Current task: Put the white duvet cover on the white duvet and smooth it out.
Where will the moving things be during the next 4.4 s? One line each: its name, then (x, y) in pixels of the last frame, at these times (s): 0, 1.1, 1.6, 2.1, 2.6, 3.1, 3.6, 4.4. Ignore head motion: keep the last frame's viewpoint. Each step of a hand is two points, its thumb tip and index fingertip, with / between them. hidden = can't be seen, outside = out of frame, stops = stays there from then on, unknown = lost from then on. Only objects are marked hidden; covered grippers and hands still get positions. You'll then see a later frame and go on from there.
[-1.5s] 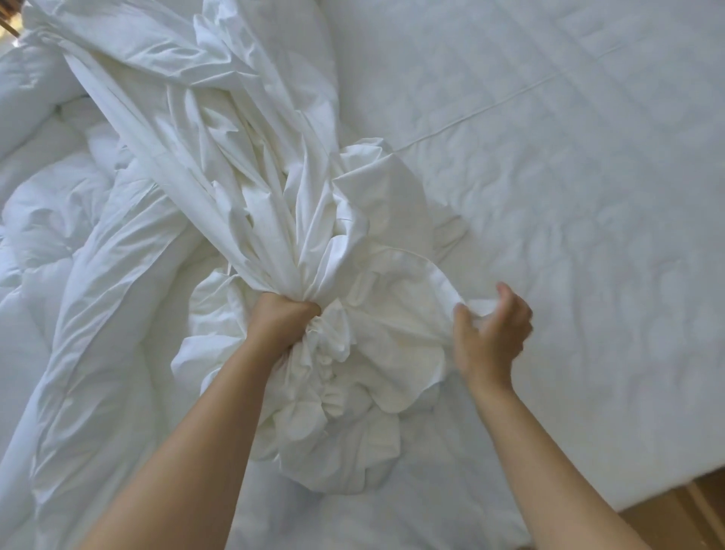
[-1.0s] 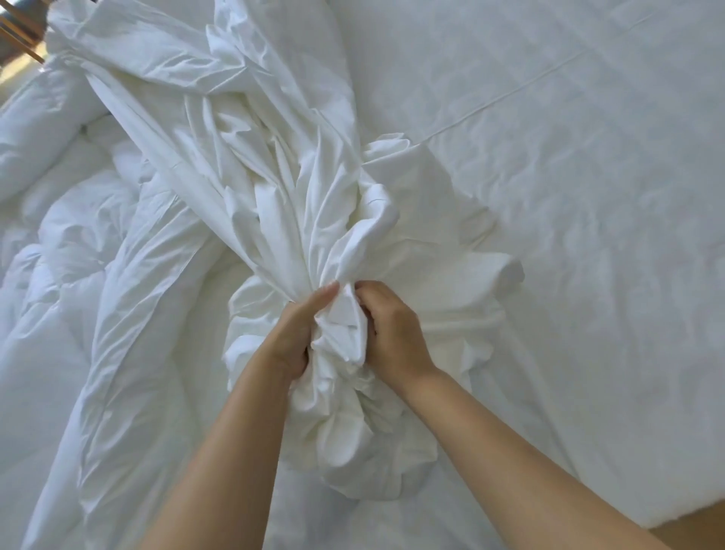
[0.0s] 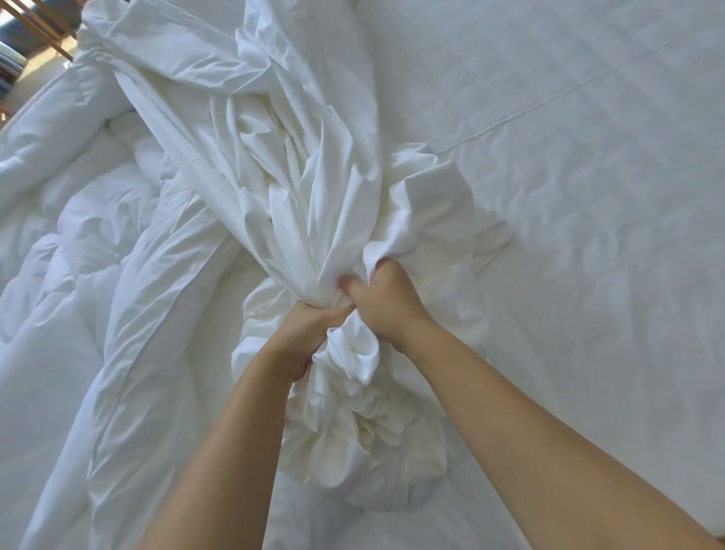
white duvet cover: (317, 218) hidden (326, 226) (317, 225) (312, 228) (314, 231) (316, 232) (324, 232)

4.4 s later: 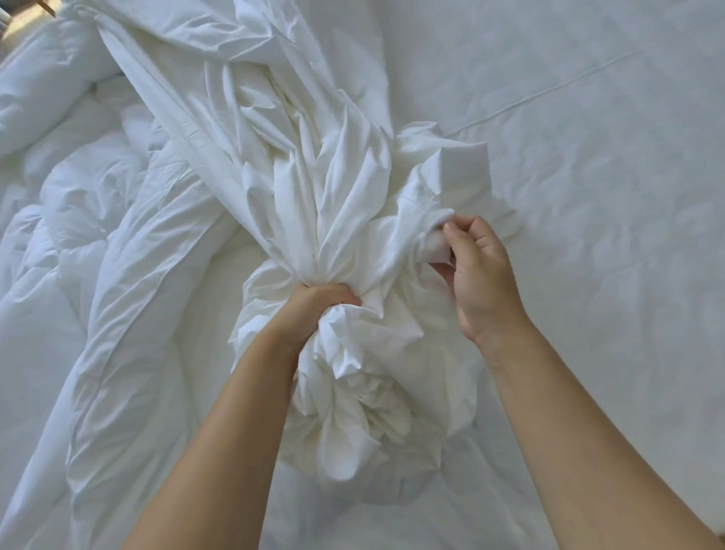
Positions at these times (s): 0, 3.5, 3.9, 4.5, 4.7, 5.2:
white duvet cover: (323, 213) (141, 265) (156, 281) (189, 272) (202, 271) (216, 277)
right hand: (438, 222)/(432, 224) (166, 367)/(168, 368) (192, 379)/(184, 371) (237, 404)/(245, 387) (245, 400)/(246, 400) (245, 400)/(256, 403)

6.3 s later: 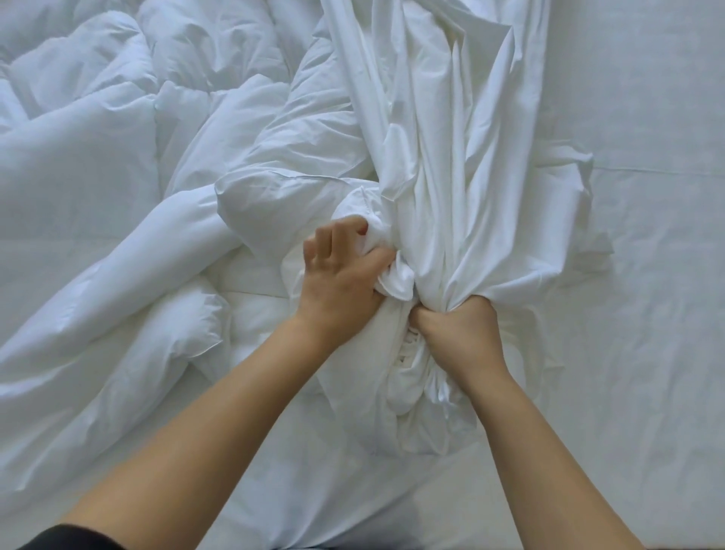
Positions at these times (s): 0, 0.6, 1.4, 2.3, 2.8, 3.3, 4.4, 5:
white duvet cover: (436, 193) (450, 199) (434, 202) (415, 198) (407, 199) (403, 189) (413, 187) (428, 167)
left hand: (384, 264)/(373, 265) (425, 272)/(430, 253) (450, 277)/(454, 264) (429, 277)/(436, 278) (395, 268)/(404, 269) (402, 256)/(404, 250) (398, 251)/(421, 258) (441, 219)/(448, 214)
right hand: (409, 308)/(418, 310) (439, 300)/(447, 296) (395, 306)/(399, 306) (403, 278)/(400, 268) (406, 265)/(405, 284) (425, 246)/(425, 233) (411, 269)/(418, 273) (487, 217)/(507, 240)

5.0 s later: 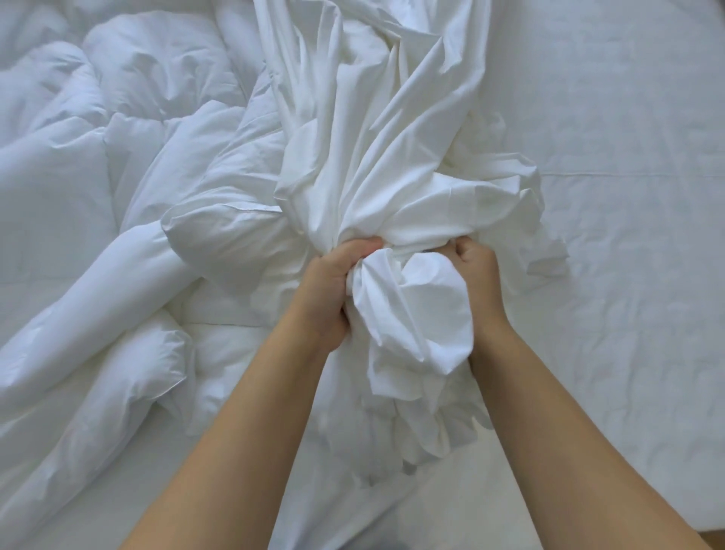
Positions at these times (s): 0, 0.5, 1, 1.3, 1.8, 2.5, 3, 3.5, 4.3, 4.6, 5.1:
white duvet cover: (368, 198) (489, 111) (533, 99) (521, 132) (512, 157) (535, 147) (541, 146) (544, 144) (552, 126) (522, 121) (561, 108)
left hand: (383, 251)/(393, 242) (522, 173)/(471, 167) (499, 160)/(434, 175) (508, 210)/(457, 211) (462, 230)/(412, 231) (505, 208)/(445, 135) (548, 163)/(541, 181) (574, 169)/(558, 174) (566, 138)/(564, 162) (465, 44)/(459, 70) (576, 137)/(560, 154)
right hand: (432, 242)/(448, 266) (578, 175)/(624, 188) outside outside/(697, 175) (598, 348)/(589, 360) (614, 238)/(623, 239) (639, 203)/(618, 205) (633, 129)/(647, 179) (650, 86)/(626, 129) (577, 126)/(564, 139) (646, 67)/(673, 110)

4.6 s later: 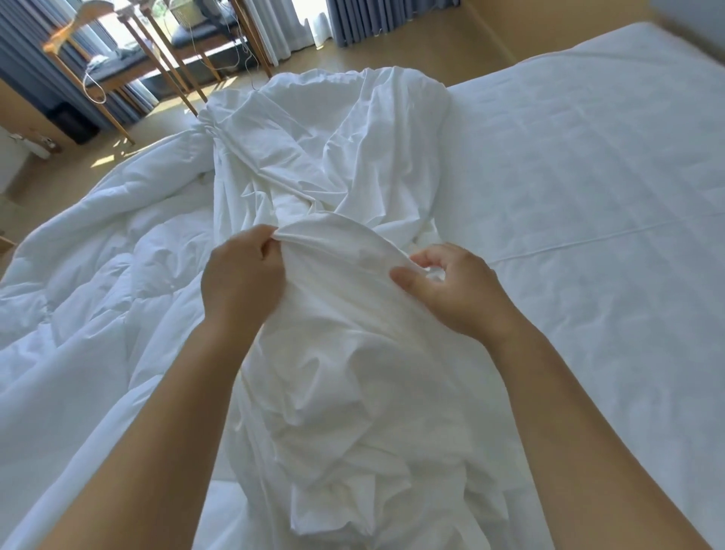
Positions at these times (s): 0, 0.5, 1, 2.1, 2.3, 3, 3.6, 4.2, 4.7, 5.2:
white duvet cover: (346, 272) (344, 268) (329, 276) (335, 267) (335, 268) (339, 272) (338, 278) (341, 279) (334, 292) (331, 303)
left hand: (264, 236)/(279, 249) (390, 278)/(381, 296) (271, 312)/(253, 324) (387, 281)/(390, 292) (384, 282)/(390, 289) (378, 301)/(384, 295) (394, 306)/(396, 307) (389, 334)/(388, 345) (414, 389)/(404, 401) (422, 444)/(404, 445)
right hand: (391, 267)/(403, 272) (398, 222)/(437, 251) (391, 232)/(417, 255) (399, 272)/(383, 290) (390, 292)/(374, 287) (413, 288)/(415, 305) (408, 294)/(410, 320) (407, 367)/(411, 384) (390, 347)/(381, 377) (418, 391)/(399, 389)

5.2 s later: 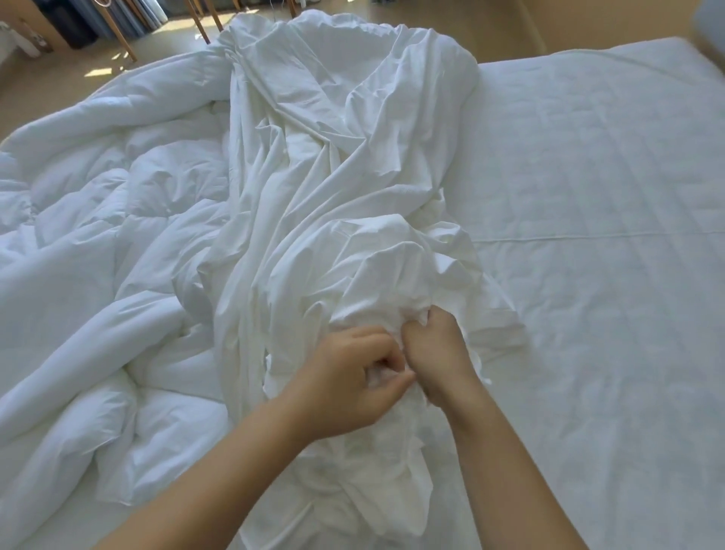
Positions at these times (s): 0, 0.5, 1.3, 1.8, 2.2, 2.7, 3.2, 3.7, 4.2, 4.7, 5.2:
white duvet cover: (346, 232) (359, 251) (282, 280) (182, 288) (204, 267) (218, 259) (216, 264) (214, 264) (227, 262) (256, 260) (241, 256)
left hand: (411, 367)/(394, 367) (406, 304)/(351, 259) (288, 337)/(224, 324) (185, 310)/(226, 269) (216, 245)/(246, 257) (200, 272)/(210, 264) (133, 303)/(146, 309) (173, 394)/(217, 368) (202, 356)/(207, 352) (192, 366)/(204, 354) (201, 362)/(216, 357)
right hand: (409, 329)/(392, 325) (465, 393)/(447, 387) (369, 423)/(357, 420) (246, 470)/(222, 484) (242, 407)/(279, 414) (323, 362)/(317, 415) (399, 409)/(401, 444) (357, 406)/(371, 422) (359, 420)/(370, 450) (220, 495)/(254, 444) (341, 364)/(339, 334)

